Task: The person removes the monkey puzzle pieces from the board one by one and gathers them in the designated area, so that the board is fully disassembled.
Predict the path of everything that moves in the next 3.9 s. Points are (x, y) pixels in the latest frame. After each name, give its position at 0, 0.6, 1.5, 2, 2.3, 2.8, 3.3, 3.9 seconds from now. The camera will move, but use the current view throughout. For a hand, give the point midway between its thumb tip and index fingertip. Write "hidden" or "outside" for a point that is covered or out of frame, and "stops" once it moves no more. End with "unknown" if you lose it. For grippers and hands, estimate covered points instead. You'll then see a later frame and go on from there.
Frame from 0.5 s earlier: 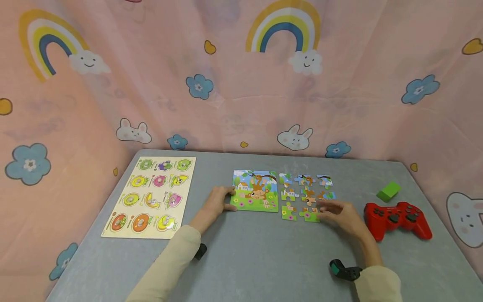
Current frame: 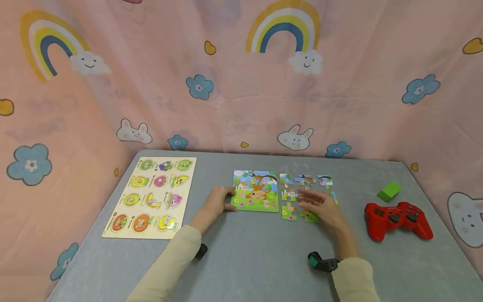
green corner jigsaw piece with flowers: (270, 204) (270, 204) (270, 204) (273, 203) (276, 202) (288, 201) (300, 206) (322, 213)
right hand: (305, 196) (278, 195) (278, 195) (285, 200) (287, 200) (298, 201) (311, 204) (332, 210)

